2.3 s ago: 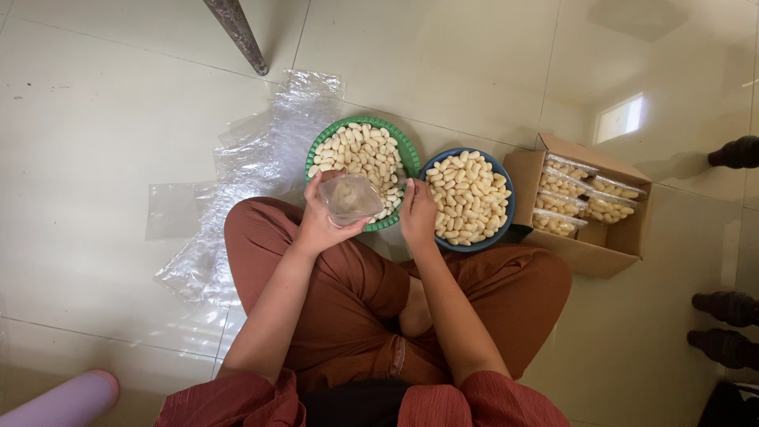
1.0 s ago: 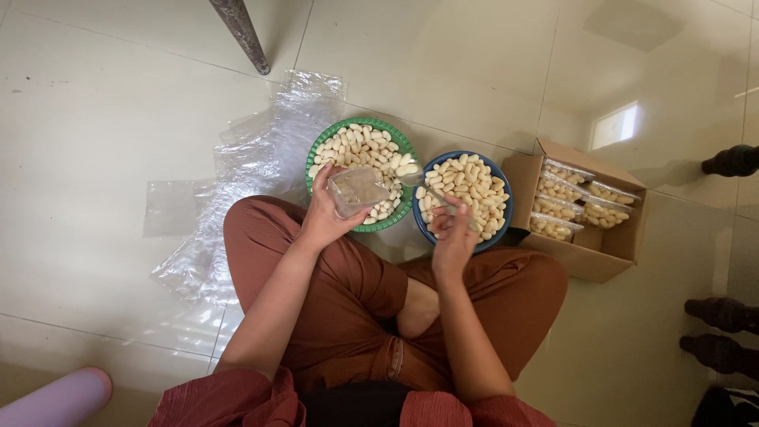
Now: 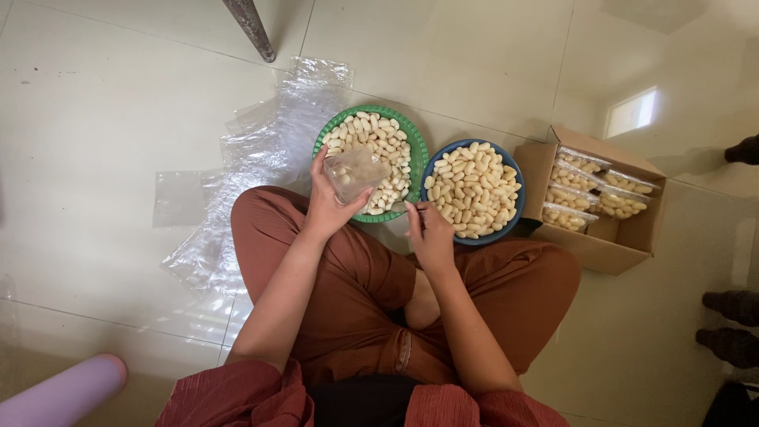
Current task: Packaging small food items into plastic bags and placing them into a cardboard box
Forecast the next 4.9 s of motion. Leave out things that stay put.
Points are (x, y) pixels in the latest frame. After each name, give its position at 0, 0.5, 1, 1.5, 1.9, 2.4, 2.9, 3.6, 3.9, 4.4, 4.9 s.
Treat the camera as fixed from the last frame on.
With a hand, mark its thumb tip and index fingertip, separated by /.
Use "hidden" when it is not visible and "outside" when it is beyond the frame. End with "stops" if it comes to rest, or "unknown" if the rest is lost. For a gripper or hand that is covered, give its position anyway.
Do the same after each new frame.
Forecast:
clear plastic bag with snacks: (355, 173) (355, 173) (355, 174) (363, 175) (367, 177) (367, 178) (374, 184) (358, 172) (361, 174) (368, 177) (360, 175)
metal spoon: (404, 208) (397, 205) (399, 192) (400, 183) (403, 184) (397, 198) (407, 185) (404, 189) (407, 190) (408, 198) (399, 184)
left hand: (372, 197)/(327, 151) (372, 195)/(327, 150) (371, 196)/(328, 150) (370, 196)/(336, 152) (371, 198)/(345, 152) (372, 202)/(349, 154) (373, 205)/(356, 163) (363, 193)/(331, 148) (365, 194)/(335, 150) (368, 200)/(344, 154) (364, 197)/(334, 150)
right hand: (410, 208)/(410, 213) (389, 219)/(390, 208) (393, 211)/(393, 199) (405, 220)/(391, 201) (406, 221)/(399, 207) (411, 236)/(398, 226) (401, 206)/(402, 207) (410, 204)/(400, 204) (416, 209)/(405, 207) (428, 227)/(415, 228) (423, 223)/(410, 207)

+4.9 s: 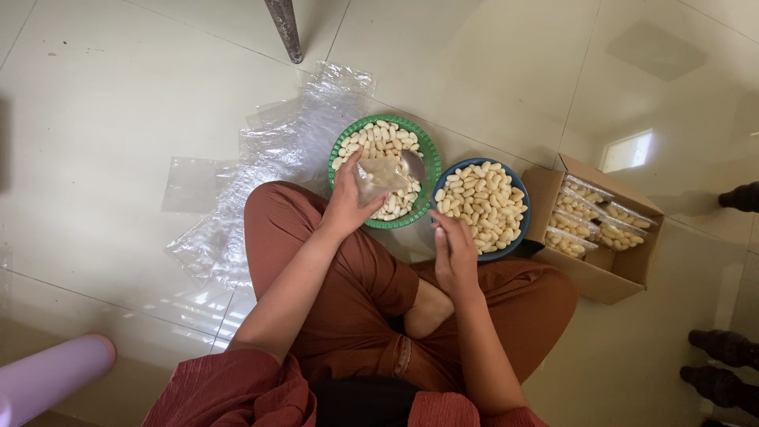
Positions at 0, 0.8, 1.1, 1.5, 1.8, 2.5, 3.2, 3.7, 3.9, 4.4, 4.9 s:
clear plastic bag with snacks: (382, 178) (379, 177) (378, 178) (378, 178) (381, 177) (388, 178) (364, 188) (362, 222) (350, 224) (403, 189) (397, 192)
metal spoon: (423, 190) (427, 200) (424, 201) (419, 201) (423, 198) (432, 206) (453, 186) (418, 216) (408, 213) (446, 194) (450, 204)
left hand: (384, 200)/(360, 151) (387, 198)/(358, 153) (386, 197)/(357, 154) (387, 198)/(358, 153) (387, 198)/(359, 152) (388, 199)/(366, 152) (362, 174)/(368, 147) (371, 204)/(411, 206) (364, 189)/(401, 206) (330, 149)/(392, 158) (381, 190)/(360, 143)
right hand: (443, 230)/(432, 212) (426, 217)/(420, 211) (429, 219)/(421, 212) (422, 214)/(418, 204) (427, 220)/(423, 208) (445, 238)/(433, 232) (471, 230)/(468, 205) (451, 213)/(416, 203) (427, 207)/(402, 208) (473, 198)/(449, 192) (496, 216)/(470, 211)

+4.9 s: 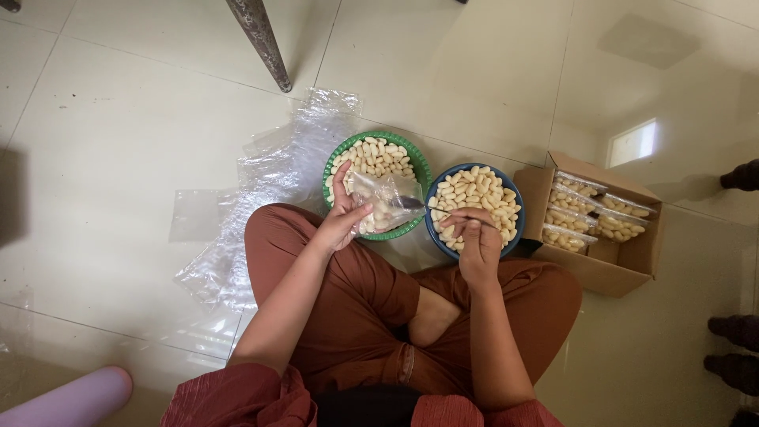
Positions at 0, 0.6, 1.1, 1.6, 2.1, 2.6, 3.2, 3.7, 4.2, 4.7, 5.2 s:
clear plastic bag with snacks: (383, 203) (398, 223) (403, 227) (388, 216) (390, 223) (367, 192) (364, 190) (368, 192) (368, 192) (374, 192) (375, 208)
metal spoon: (431, 209) (418, 224) (426, 223) (414, 220) (414, 228) (446, 207) (410, 213) (403, 222) (410, 212) (435, 205) (410, 230)
left hand: (368, 202)/(344, 159) (384, 237)/(386, 187) (390, 248)/(395, 191) (376, 215)/(378, 187) (377, 226)/(387, 191) (355, 192)/(338, 165) (337, 176)/(339, 161) (339, 178)/(341, 162) (338, 177)/(340, 162) (346, 179)/(346, 163) (359, 192)/(368, 169)
right hand: (475, 216)/(451, 213) (436, 227)/(422, 222) (445, 227)/(433, 225) (437, 238)/(423, 229) (443, 234)/(423, 242) (483, 223)/(469, 218) (400, 225)/(402, 222) (404, 228)/(401, 218) (407, 235)/(404, 221) (441, 241)/(432, 227) (430, 266)/(415, 258)

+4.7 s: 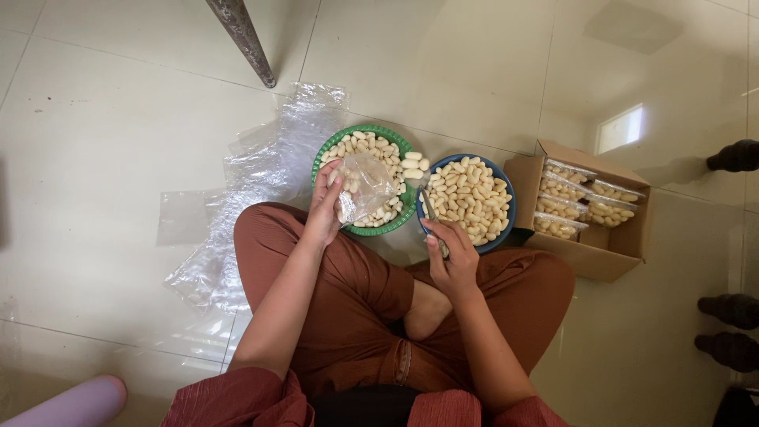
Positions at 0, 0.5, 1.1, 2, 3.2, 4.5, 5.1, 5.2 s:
clear plastic bag with snacks: (364, 187) (366, 204) (363, 215) (373, 215) (350, 189) (352, 185) (345, 181) (347, 180)
metal spoon: (426, 199) (401, 225) (386, 237) (388, 232) (428, 199) (396, 211) (397, 201) (400, 199)
left hand: (334, 175)/(335, 159) (349, 189)/(357, 165) (349, 209)/(344, 160) (357, 212)/(353, 176) (334, 181)/(333, 163) (320, 167)/(336, 164) stops
right hand: (433, 235)/(424, 221) (423, 261)/(407, 253) (402, 267)/(388, 260) (410, 260)/(394, 255) (453, 245)/(435, 233) (401, 225)/(397, 216) (408, 227)/(401, 216) (416, 227)/(409, 216)

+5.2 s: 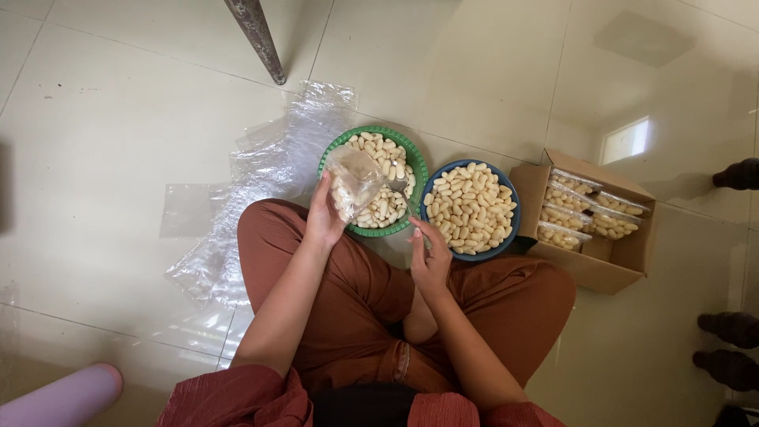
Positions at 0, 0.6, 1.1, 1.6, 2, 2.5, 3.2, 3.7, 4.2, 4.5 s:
clear plastic bag with snacks: (353, 181) (367, 197) (372, 213) (367, 214) (377, 221) (384, 240) (379, 220) (374, 208) (354, 182) (357, 183)
metal spoon: (406, 203) (389, 210) (394, 234) (380, 233) (422, 233) (410, 229) (420, 222) (387, 226) (423, 196) (421, 190)
left hand: (326, 168)/(340, 164) (349, 175)/(359, 174) (358, 202)/(368, 172) (352, 205)/(366, 174) (365, 204)/(386, 180) (369, 239)/(397, 204) (359, 216)/(384, 176) (357, 204)/(368, 167) (334, 178)/(322, 157) (335, 178)/(331, 158)
right hand: (420, 231)/(414, 220) (415, 246)/(401, 233) (416, 259)/(403, 249) (391, 263)/(387, 250) (467, 231)/(440, 235) (432, 213)/(427, 229) (462, 236)/(441, 226) (396, 256)/(395, 245) (439, 215)/(432, 207) (414, 206)/(412, 198)

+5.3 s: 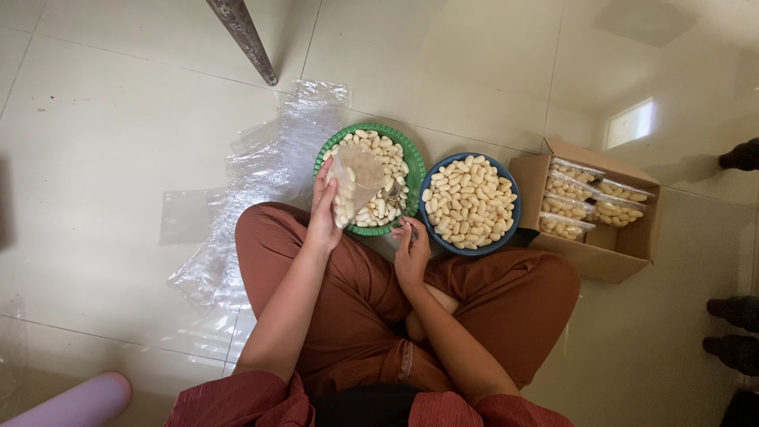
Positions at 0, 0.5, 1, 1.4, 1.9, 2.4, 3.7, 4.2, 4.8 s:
clear plastic bag with snacks: (355, 183) (356, 183) (369, 187) (347, 186) (351, 189) (355, 190) (359, 189) (349, 182) (387, 222)
metal spoon: (400, 208) (409, 199) (420, 200) (431, 198) (404, 202) (396, 213) (391, 206) (402, 200) (394, 186)
left hand: (331, 179)/(328, 159) (332, 180)/(330, 159) (339, 182)/(334, 161) (332, 182)/(339, 165) (333, 183)/(337, 167) (333, 182)/(340, 164) (336, 183)/(333, 160) (339, 190)/(317, 163) (377, 218)/(379, 195)
right hand: (410, 226)/(406, 219) (426, 227)/(421, 217) (443, 237)/(436, 228) (450, 240)/(441, 230) (392, 221)/(395, 222) (398, 223)/(394, 219) (411, 244)/(398, 236) (402, 230)/(401, 217) (383, 236)/(408, 197)

